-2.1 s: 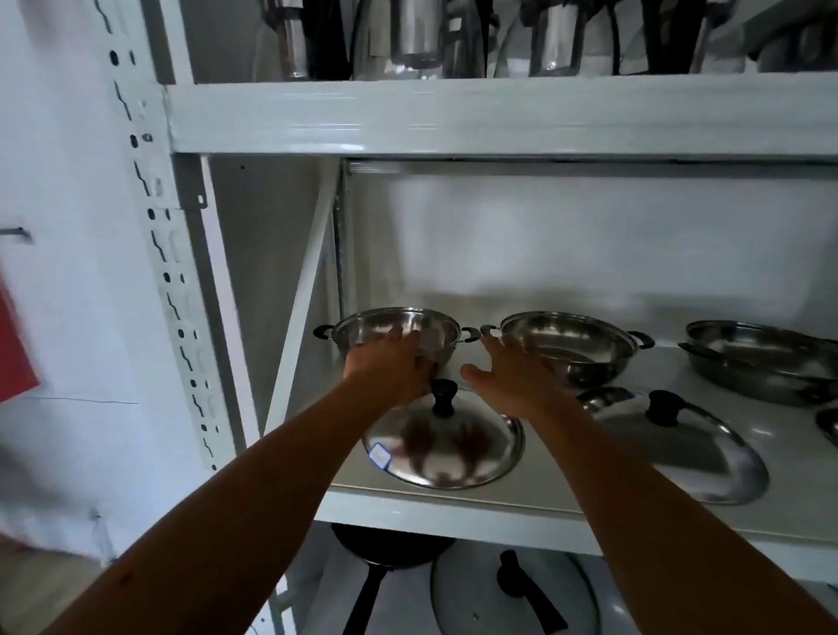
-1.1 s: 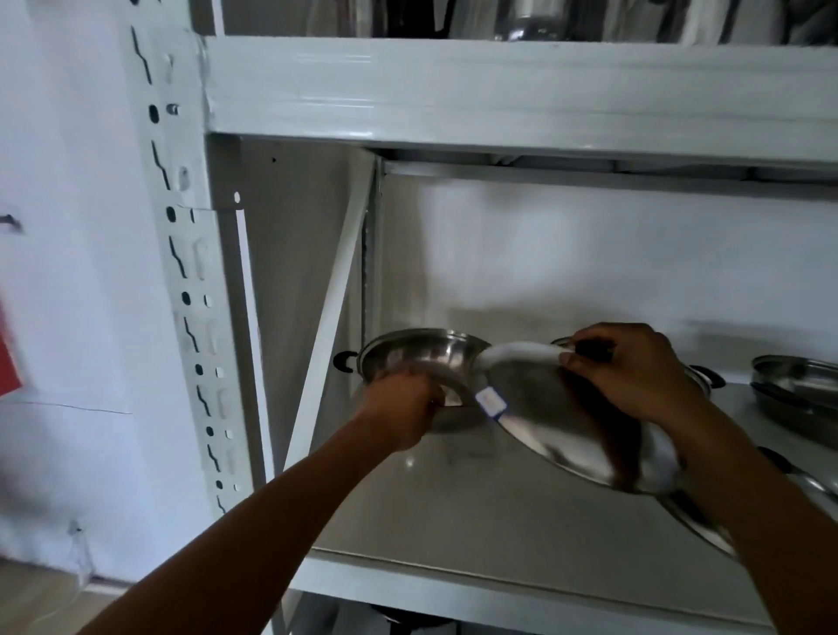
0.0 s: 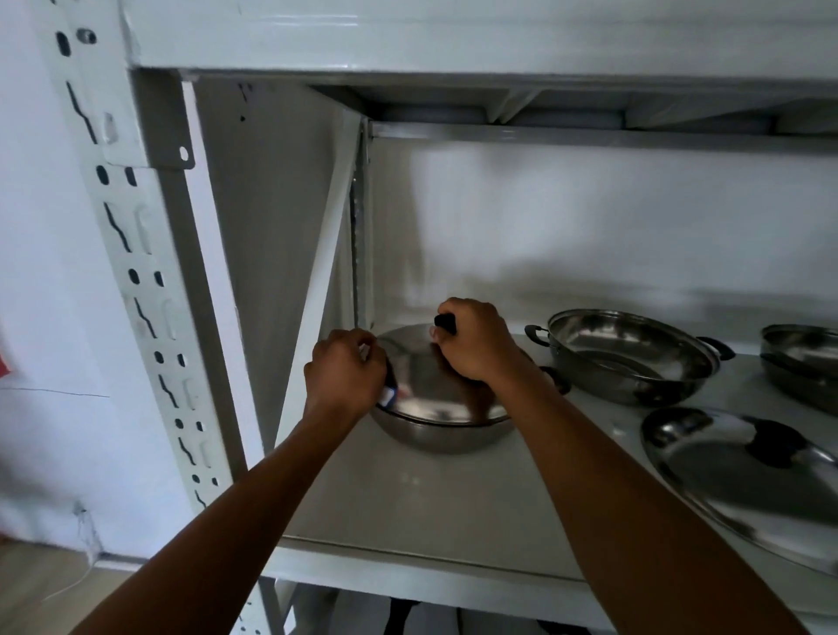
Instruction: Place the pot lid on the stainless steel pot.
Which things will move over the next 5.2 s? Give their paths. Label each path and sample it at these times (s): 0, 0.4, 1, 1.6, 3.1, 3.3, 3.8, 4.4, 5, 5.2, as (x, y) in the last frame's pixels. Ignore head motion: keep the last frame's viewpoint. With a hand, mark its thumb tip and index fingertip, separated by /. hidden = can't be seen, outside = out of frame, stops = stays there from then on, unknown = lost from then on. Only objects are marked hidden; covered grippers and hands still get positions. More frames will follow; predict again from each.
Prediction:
stainless steel pot: (443, 416) (445, 419) (404, 398) stops
steel lid with sticker: (443, 373) (445, 374) (407, 355) stops
stainless steel pot: (631, 356) (631, 356) (631, 356) (677, 359) (726, 447) (724, 447) (714, 445) stops
steel lid with black knob: (753, 482) (753, 482) (753, 482) (731, 485) (686, 394) (695, 395) (706, 395) stops
stainless steel pot: (804, 365) (804, 365) (804, 365) (804, 365) (804, 365) (804, 365) (804, 365) (758, 364) (778, 381) (791, 409)
left hand: (377, 344)/(379, 345) (384, 354)/(384, 350) (624, 404)/(611, 395) (675, 395)/(677, 380) (692, 391)/(685, 394) (696, 388)/(692, 394) outside outside outside outside
right hand: (436, 328)/(441, 324) (437, 330)/(442, 321) (679, 394)/(672, 394) (770, 439)/(766, 430) (705, 356)/(701, 344) (707, 355)/(708, 351) outside outside outside outside

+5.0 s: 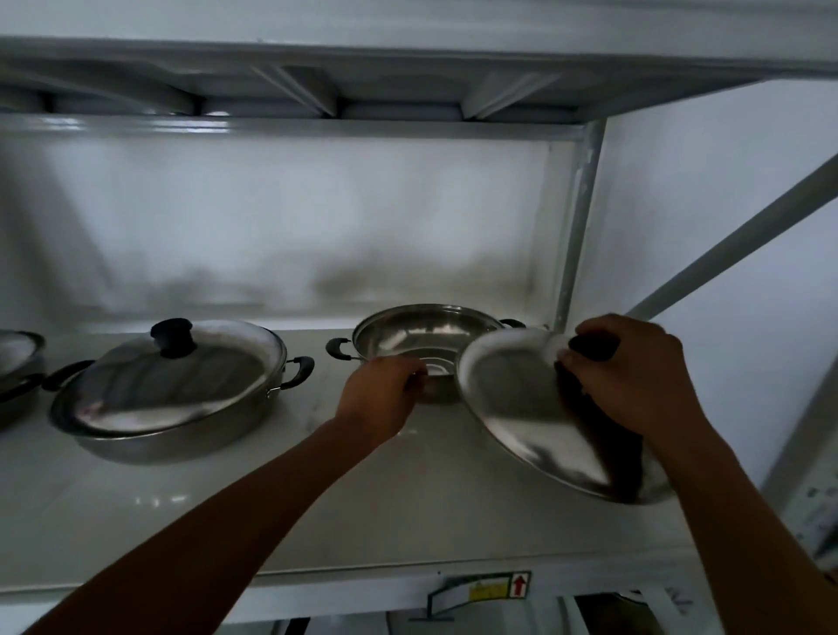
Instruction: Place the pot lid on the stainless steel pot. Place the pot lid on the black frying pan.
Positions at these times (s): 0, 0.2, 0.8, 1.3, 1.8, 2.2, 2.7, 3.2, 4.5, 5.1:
stainless steel pot: (432, 350) (420, 374) (440, 416) (440, 420) (441, 421) (440, 422) (435, 408) stops
steel lid with black knob: (566, 414) (538, 382) (437, 363) (439, 370) (439, 374) (438, 374) (434, 363) stops
black frying pan with ring-tipped handle: hidden hidden hidden hidden hidden hidden hidden outside (16, 579) (19, 634)
glass lid with black stand handle: outside outside outside outside outside outside outside outside outside (79, 602)
left hand: (418, 371)/(422, 381) (411, 408)/(417, 411) (345, 378)/(350, 372) (339, 373)/(352, 368) (349, 370)/(351, 365) (347, 376)/(353, 367) (306, 408)/(313, 379) outside outside outside
right hand: (565, 351)/(570, 339) (537, 322)/(549, 306) (434, 319)/(438, 304) (425, 328)/(432, 317) (427, 330)/(432, 315) (425, 331)/(431, 321) (344, 401)/(353, 368) outside outside (19, 606)/(30, 600)

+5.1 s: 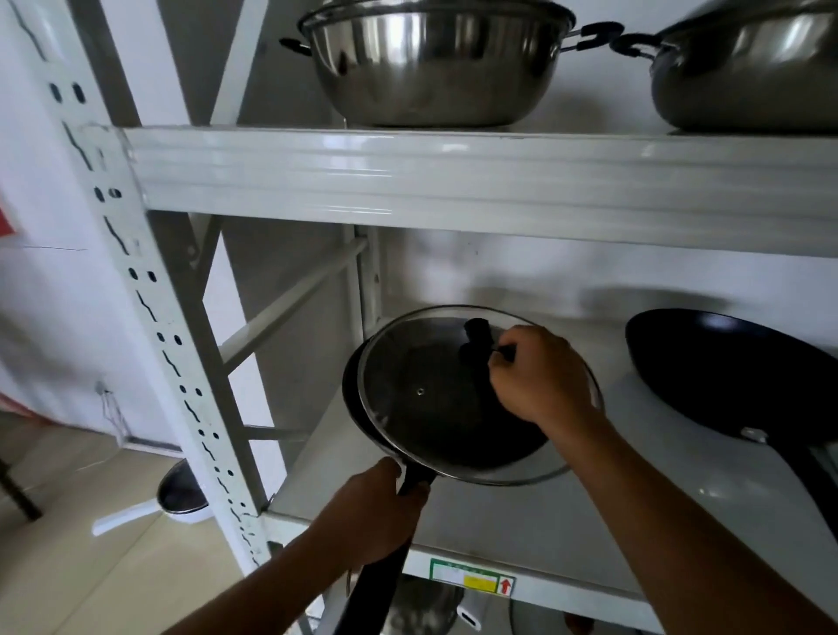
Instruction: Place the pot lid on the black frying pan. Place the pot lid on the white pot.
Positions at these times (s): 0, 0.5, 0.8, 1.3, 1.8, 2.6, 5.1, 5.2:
glass lid with black stand handle: (478, 394) (456, 387) stops
black frying pan with silver bracket: (740, 377) (740, 377) (740, 377) (740, 377) (740, 377) (751, 379) (665, 408) (665, 408)
glass lid with wooden knob: outside outside outside outside outside outside (682, 405) (682, 405)
left hand: (427, 474)/(404, 477) (428, 471)/(425, 483) (419, 472)/(421, 476) (523, 459)/(506, 454) outside/(820, 473) (829, 468)/(824, 484) outside (414, 615)/(414, 628)
right hand: (498, 356)/(495, 356) (465, 348)/(465, 360) (465, 348)/(465, 356) (517, 346)/(522, 335) outside outside outside outside

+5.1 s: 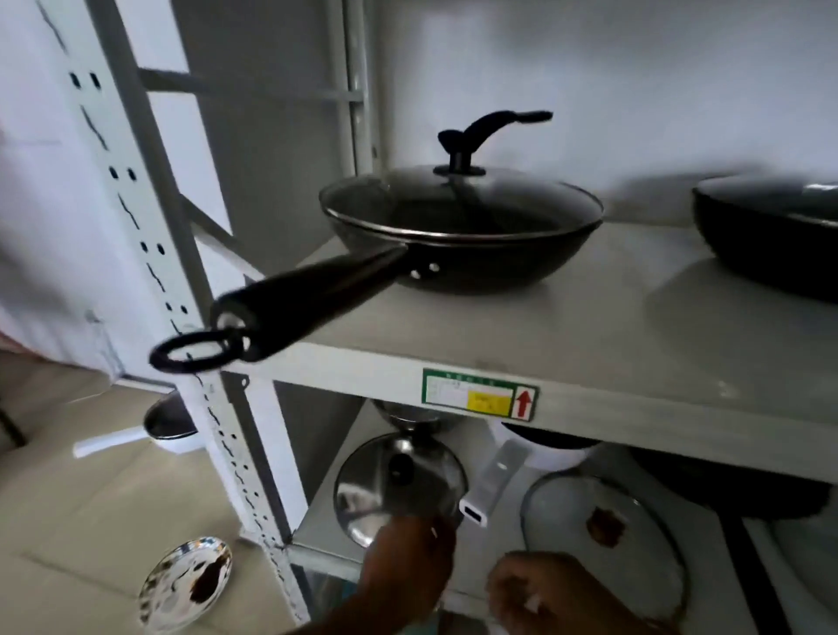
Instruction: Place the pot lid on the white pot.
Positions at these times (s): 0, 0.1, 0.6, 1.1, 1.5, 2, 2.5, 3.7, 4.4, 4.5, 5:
small stainless steel pot: (412, 416) (412, 416) (412, 416) (415, 403) (398, 425) (368, 453) (400, 501) (387, 483) stops
small steel lid with black knob: (399, 488) (399, 488) (399, 488) (427, 531) (392, 572) (426, 522) (399, 448) (395, 455) stops
glass lid with copper crown knob: (604, 547) (604, 547) (604, 547) (604, 547) (604, 547) (604, 547) (604, 547) (604, 547) (616, 581) (622, 587) (614, 538)
left hand: (444, 527)/(437, 537) (406, 498)/(407, 515) (387, 447)/(390, 440) (403, 424)/(402, 420) (382, 438)/(380, 443) (346, 511)/(348, 513) (337, 480)/(346, 491) (495, 483)/(489, 460) (529, 499)/(510, 471) (529, 499)/(510, 470) (532, 546)/(513, 488)
right hand: (470, 598)/(471, 605) (426, 579)/(434, 580) (387, 474)/(391, 447) (395, 560)/(405, 510) (387, 568)/(403, 521) (427, 480)/(432, 453) (392, 430)/(395, 408) (531, 479)/(536, 464) (601, 545)/(610, 535) (610, 552)/(618, 531) (613, 503)/(624, 491)

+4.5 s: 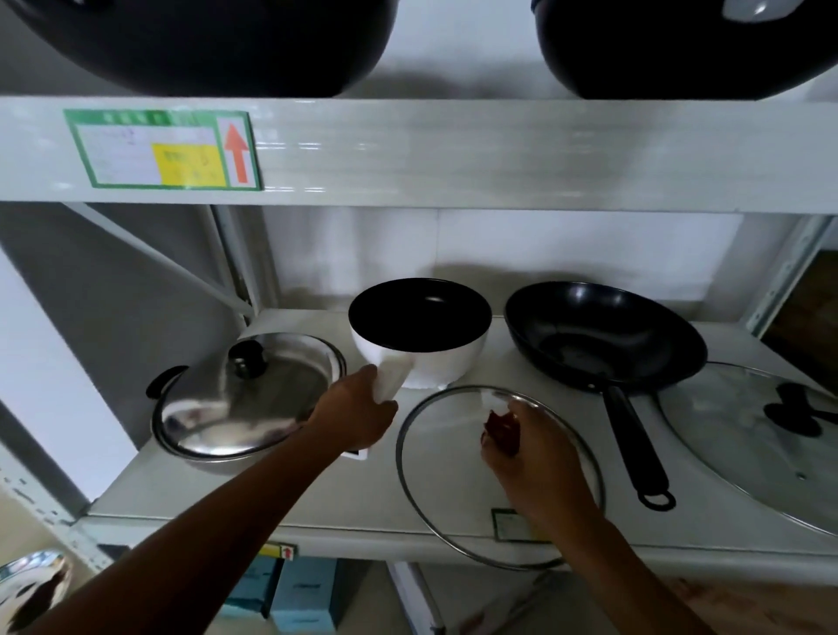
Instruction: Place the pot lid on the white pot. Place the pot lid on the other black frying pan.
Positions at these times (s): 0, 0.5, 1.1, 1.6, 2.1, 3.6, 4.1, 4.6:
white pot with long handle: (420, 331) (420, 348) (423, 367) (428, 368) stops
glass lid with copper crown knob: (500, 477) (475, 414) (440, 344) (430, 350) stops
black frying pan with ring-tipped handle: (604, 335) (604, 335) (604, 335) (604, 335) (604, 335) (571, 334) (591, 357) (587, 371)
glass lid with black stand handle: (763, 441) (763, 441) (763, 441) (763, 441) (763, 441) (834, 456) (798, 419) (683, 388)
left hand: (393, 400)/(375, 376) (390, 448)/(373, 391) (408, 456)/(381, 405) (406, 454)/(376, 400) (582, 401)/(555, 382) (649, 419)/(632, 423) (716, 470)/(683, 459) (750, 468)/(693, 455)
right hand: (482, 437)/(493, 416) (470, 370)/(484, 357) (431, 310)/(448, 302) (421, 314)/(436, 305) (543, 318)/(549, 311) outside outside (799, 333)/(800, 334)

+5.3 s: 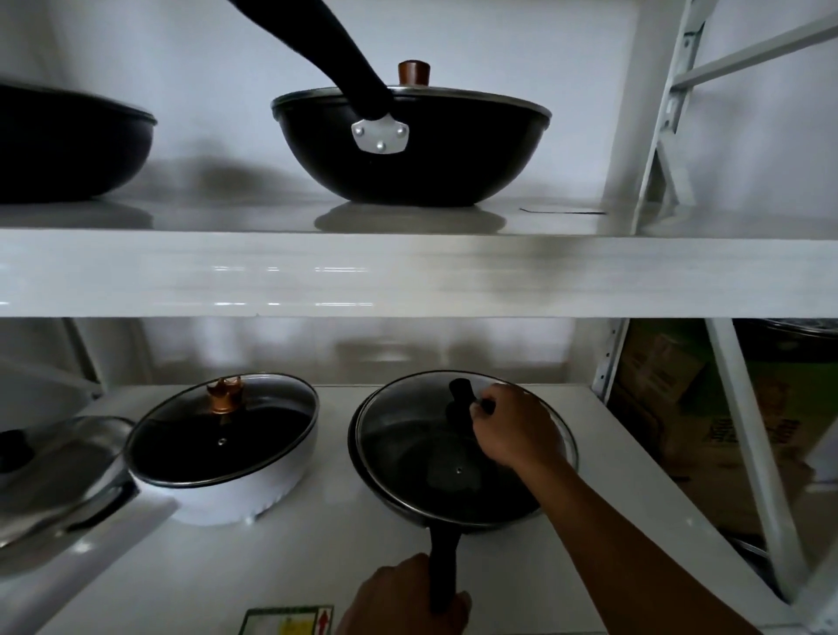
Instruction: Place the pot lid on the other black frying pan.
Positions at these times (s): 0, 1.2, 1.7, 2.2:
left hand: (467, 567)/(440, 543) (461, 538)/(426, 524) unknown
right hand: (475, 401)/(482, 415) (457, 411)/(471, 392) unknown

